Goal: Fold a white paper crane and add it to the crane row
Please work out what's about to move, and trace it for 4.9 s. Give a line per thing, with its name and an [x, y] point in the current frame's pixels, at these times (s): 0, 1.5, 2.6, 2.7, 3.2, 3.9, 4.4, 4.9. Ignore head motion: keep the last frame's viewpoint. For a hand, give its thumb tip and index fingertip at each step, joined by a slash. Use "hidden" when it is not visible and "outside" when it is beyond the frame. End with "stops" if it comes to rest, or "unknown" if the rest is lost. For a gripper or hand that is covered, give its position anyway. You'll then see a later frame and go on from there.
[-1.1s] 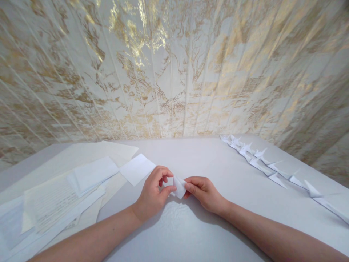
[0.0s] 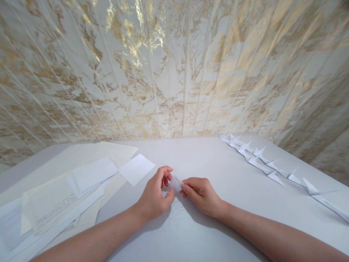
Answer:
partly folded white paper crane: [176, 184] [179, 186] [175, 180] [176, 178] [177, 177] [174, 183] stops
left hand: [171, 189]/[172, 173] [173, 187]/[174, 176] [177, 188]/[177, 186] [176, 186]/[177, 185] [173, 180]/[174, 183] [177, 178]/[174, 182] [175, 181]/[167, 176] [171, 182]/[178, 184]
right hand: [181, 185]/[180, 196] [183, 186]/[186, 186] [183, 186]/[184, 187] [187, 185]/[185, 188] stops

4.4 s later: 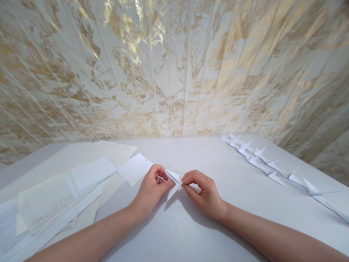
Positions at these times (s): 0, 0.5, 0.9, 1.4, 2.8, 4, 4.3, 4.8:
partly folded white paper crane: [174, 183] [176, 185] [176, 181] [172, 181] [176, 184] [180, 187] [181, 186] [178, 177]
left hand: [174, 181]/[166, 176] [170, 182]/[178, 184] [174, 184]/[178, 182] [172, 182]/[173, 178] [172, 184]/[173, 180] [176, 191]/[174, 190] [178, 186]/[175, 196] [171, 182]/[172, 187]
right hand: [187, 185]/[184, 188] [187, 185]/[184, 186] [185, 185]/[184, 185] [185, 186]/[184, 188] [189, 186]/[183, 188] [191, 187]/[182, 191] [189, 194]/[181, 195] [189, 187]/[182, 189]

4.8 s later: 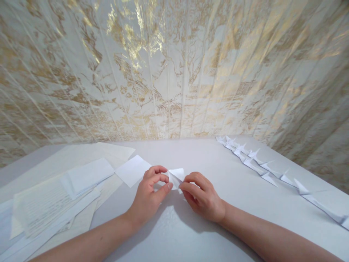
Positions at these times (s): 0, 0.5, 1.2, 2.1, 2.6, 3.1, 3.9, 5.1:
partly folded white paper crane: [176, 178] [175, 179] [173, 180] [168, 174] [170, 174] [168, 175] [169, 172] [171, 170]
left hand: [169, 182]/[169, 187] [172, 185]/[171, 190] [172, 180]/[166, 173] [167, 170]/[164, 159] [165, 178]/[173, 173] [167, 173]/[167, 170] [165, 172]/[172, 170] [169, 177]/[170, 178]
right hand: [186, 187]/[179, 189] [183, 189]/[178, 187] [185, 188]/[180, 191] [177, 176]/[174, 179] [179, 174]/[178, 177] [178, 174]/[177, 176] [178, 174]/[177, 170] [175, 177]/[180, 168]

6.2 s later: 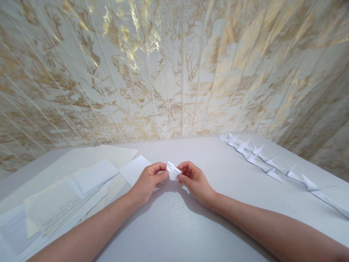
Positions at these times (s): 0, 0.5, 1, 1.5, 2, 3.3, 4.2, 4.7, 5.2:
partly folded white paper crane: [173, 171] [173, 171] [172, 177] [175, 170] [175, 171] [174, 175] [176, 176] [175, 176] [174, 179]
left hand: [171, 172]/[171, 172] [167, 171]/[167, 170] [168, 171]/[168, 175] [169, 174]/[171, 170] [171, 174]/[170, 171] [167, 175]/[172, 178] [165, 176]/[170, 180] [165, 176]/[169, 175] [168, 178]/[168, 173]
right hand: [177, 178]/[178, 172] [177, 177]/[178, 174] [175, 183]/[175, 177] [176, 175]/[180, 173] [175, 179]/[179, 177] [178, 179]/[177, 182] [178, 178]/[177, 176] [178, 177]/[179, 178] [176, 179]/[178, 181]

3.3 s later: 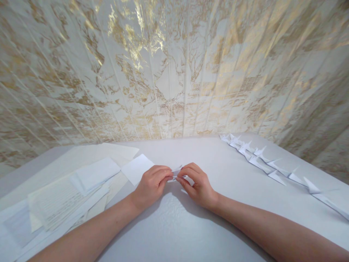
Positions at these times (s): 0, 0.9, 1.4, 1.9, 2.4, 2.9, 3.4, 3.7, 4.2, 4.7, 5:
left hand: [168, 174]/[173, 177] [166, 175]/[171, 179] [167, 175]/[170, 174] [169, 177]/[170, 173] [167, 173]/[164, 171] [170, 175]/[166, 174] [176, 183]/[173, 174] [178, 184]/[171, 184] [177, 184]/[170, 176] [175, 182]/[168, 172] [170, 179]/[171, 169]
right hand: [179, 178]/[179, 181] [179, 178]/[179, 175] [179, 177]/[180, 177] [177, 178]/[180, 180] [180, 176]/[182, 167] [178, 180]/[178, 171] [179, 179]/[179, 173] [177, 182]/[178, 177] [180, 177]/[180, 174] [177, 183]/[179, 179] [179, 177]/[181, 181]

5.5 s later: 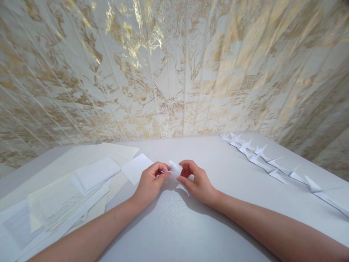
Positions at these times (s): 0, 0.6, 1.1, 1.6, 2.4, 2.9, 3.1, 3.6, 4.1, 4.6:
left hand: [169, 173]/[167, 175] [170, 168]/[170, 178] [174, 171]/[172, 174] [174, 175]/[173, 168] [173, 177]/[170, 166] [171, 172]/[167, 164] [172, 173]/[167, 164] [170, 173]/[173, 175] [171, 175]/[177, 169] [171, 175]/[177, 170]
right hand: [180, 178]/[180, 167] [182, 177]/[176, 176] [182, 179]/[179, 179] [182, 178]/[179, 179] [183, 177]/[182, 180] [182, 177]/[182, 180] [182, 178]/[180, 181] [182, 177]/[181, 180] [181, 176]/[185, 178] [180, 176]/[184, 179]

